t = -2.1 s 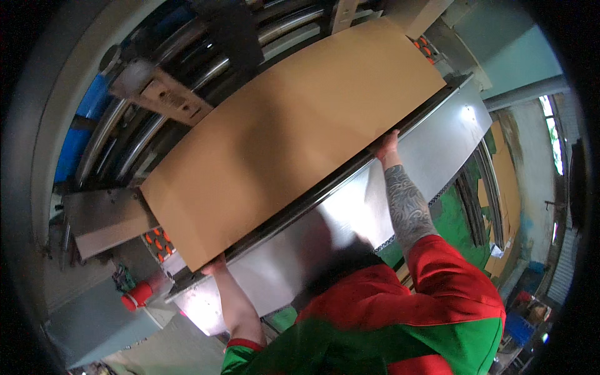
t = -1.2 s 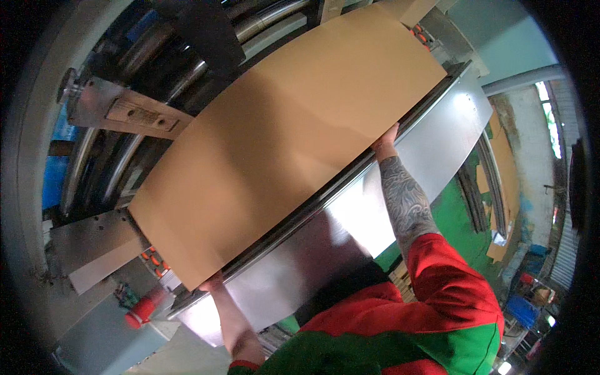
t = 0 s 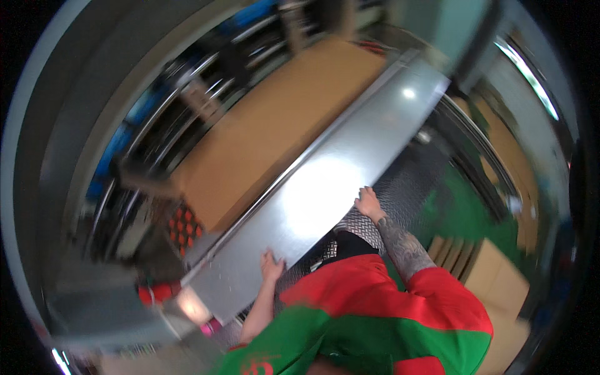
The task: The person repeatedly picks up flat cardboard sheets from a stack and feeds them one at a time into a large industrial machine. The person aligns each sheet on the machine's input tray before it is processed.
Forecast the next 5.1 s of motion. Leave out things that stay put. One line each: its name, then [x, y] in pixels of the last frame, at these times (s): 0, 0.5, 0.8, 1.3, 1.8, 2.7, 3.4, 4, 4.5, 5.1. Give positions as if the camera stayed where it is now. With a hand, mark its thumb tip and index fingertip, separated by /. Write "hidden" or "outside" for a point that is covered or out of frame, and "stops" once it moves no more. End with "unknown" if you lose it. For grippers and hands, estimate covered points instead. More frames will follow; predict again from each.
bundle of brown cardboard sheets: hidden [467, 339] [467, 339] [467, 339] [473, 345] [483, 350] [482, 345] [487, 352] [492, 331] [486, 278]
left hand: [283, 259]/[267, 247] [271, 258]/[253, 248] [276, 246]/[258, 236] [328, 206]/[313, 186] [408, 200]/[407, 179] [414, 194]/[405, 181] [478, 302]/[473, 302] [493, 322]/[486, 321] [506, 283]/[498, 281] [470, 180]/[462, 179]
right hand: [355, 201]/[360, 191] [377, 297]/[378, 300] [389, 311]/[385, 313] [430, 332]/[425, 317] [449, 346]/[448, 334] [465, 353]/[455, 344] [469, 350]/[456, 346] [473, 342]/[472, 338] [439, 352]/[450, 357] [453, 344]/[450, 351]

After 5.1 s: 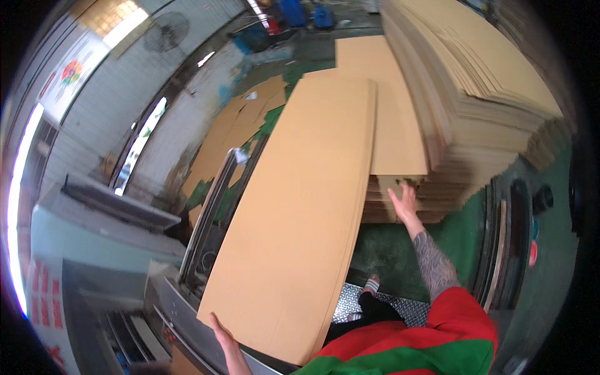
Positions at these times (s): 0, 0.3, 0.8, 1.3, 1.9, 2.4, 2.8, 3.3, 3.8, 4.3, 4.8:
bundle of brown cardboard sheets: [300, 206] [262, 280] outside outside outside outside outside outside outside outside outside
left hand: [211, 316]/[219, 308] [209, 370]/[208, 364] outside outside outside outside outside unknown
right hand: [389, 192]/[401, 180] [354, 207]/[344, 210] [299, 270]/[291, 273] [250, 329]/[256, 324] [247, 346]/[250, 338] [211, 373]/[213, 363] outside outside outside outside outside

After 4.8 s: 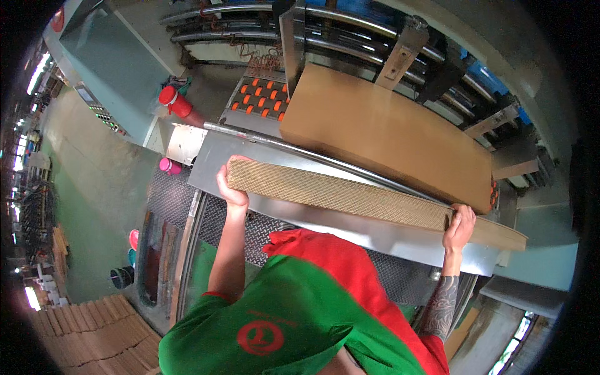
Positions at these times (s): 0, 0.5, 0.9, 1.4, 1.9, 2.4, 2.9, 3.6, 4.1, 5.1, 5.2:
bundle of brown cardboard sheets: [370, 199] [360, 201] [364, 202] [359, 204] [366, 204] [367, 204] [367, 206] [399, 217] [393, 207] [383, 193] [373, 188]
left hand: [222, 168]/[241, 161] [199, 168]/[226, 142] [188, 167]/[213, 140] [192, 168]/[222, 139] [185, 175]/[212, 143] [193, 176]/[222, 144] [223, 183]/[237, 162] [215, 170]/[226, 159] [212, 152]/[223, 142] [220, 141]/[232, 137] [223, 143]/[235, 139]
right hand: [455, 211]/[454, 206] [436, 215]/[443, 198] [441, 213]/[443, 202] [443, 216]/[443, 206] [445, 215]/[444, 206] [446, 216]/[445, 207] [446, 217]/[444, 206] [469, 230]/[468, 224] [465, 226]/[465, 219] [450, 184]/[448, 182] [451, 184]/[450, 180]

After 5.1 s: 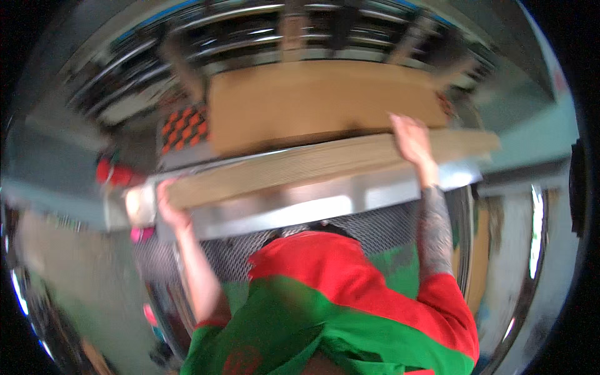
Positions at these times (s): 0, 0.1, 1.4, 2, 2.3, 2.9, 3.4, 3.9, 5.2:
bundle of brown cardboard sheets: [333, 161] [321, 162] [316, 162] [296, 162] [279, 172] [273, 185] [278, 190] [278, 186] [275, 176]
left hand: [163, 192]/[171, 183] [165, 193]/[174, 183] [152, 185]/[174, 160] [183, 182]/[186, 163] [192, 180]/[197, 169] [190, 181]/[196, 164] [172, 180]/[185, 154] [171, 173]/[184, 147] [158, 190]/[173, 154]
right hand: [396, 120]/[394, 118] [396, 119]/[394, 115] [392, 120]/[392, 114] [396, 124]/[400, 120] [335, 135]/[340, 111] [255, 194]/[257, 151] [253, 194]/[262, 152] [251, 192]/[259, 151] [244, 194]/[254, 154]

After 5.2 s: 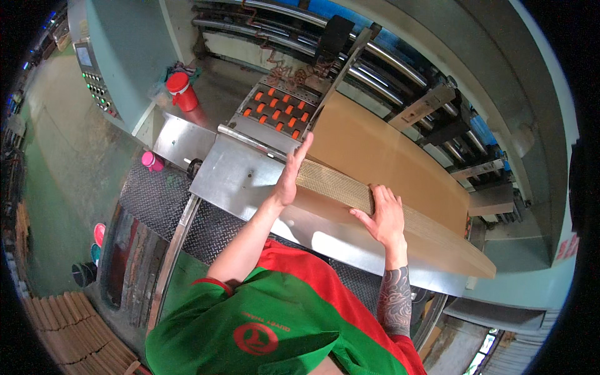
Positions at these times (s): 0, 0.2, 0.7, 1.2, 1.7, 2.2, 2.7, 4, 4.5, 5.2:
bundle of brown cardboard sheets: [394, 217] [395, 218] [394, 215] [393, 216] [393, 217] [392, 214] [388, 217] [409, 196] [429, 217] [396, 218]
right hand: [350, 212]/[373, 188] [351, 214]/[372, 188] [352, 212]/[372, 186] [351, 212]/[372, 187] [352, 211]/[373, 186] [353, 211]/[373, 186] [353, 213]/[372, 187] [497, 293]/[497, 289] [433, 267]/[431, 250] [413, 274]/[406, 264]

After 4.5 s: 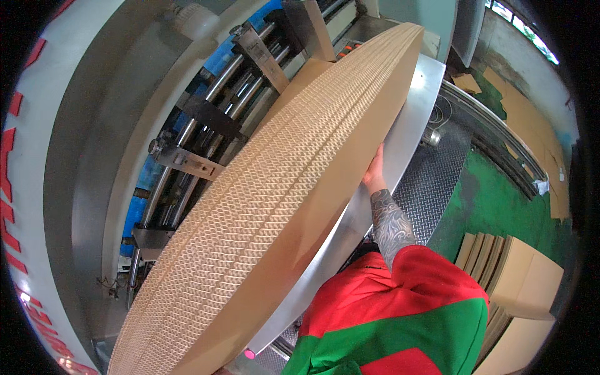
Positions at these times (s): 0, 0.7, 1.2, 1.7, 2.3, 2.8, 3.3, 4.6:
bundle of brown cardboard sheets: [277, 206] [296, 215] [318, 206] [313, 201] [281, 168] [273, 171] [268, 174] [283, 165]
left hand: [183, 370]/[178, 350] [230, 365]/[228, 349] [264, 321]/[273, 319] [284, 326]/[292, 316] [237, 284]/[248, 277] [228, 273]/[232, 266] [224, 284]/[231, 266] [235, 277]/[240, 266]
right hand: [383, 142]/[362, 138] [391, 165]/[381, 165] [385, 157]/[391, 173] [383, 154]/[386, 170] [336, 129]/[337, 145] [325, 130]/[331, 133] [332, 122]/[330, 129] [346, 124]/[337, 127]

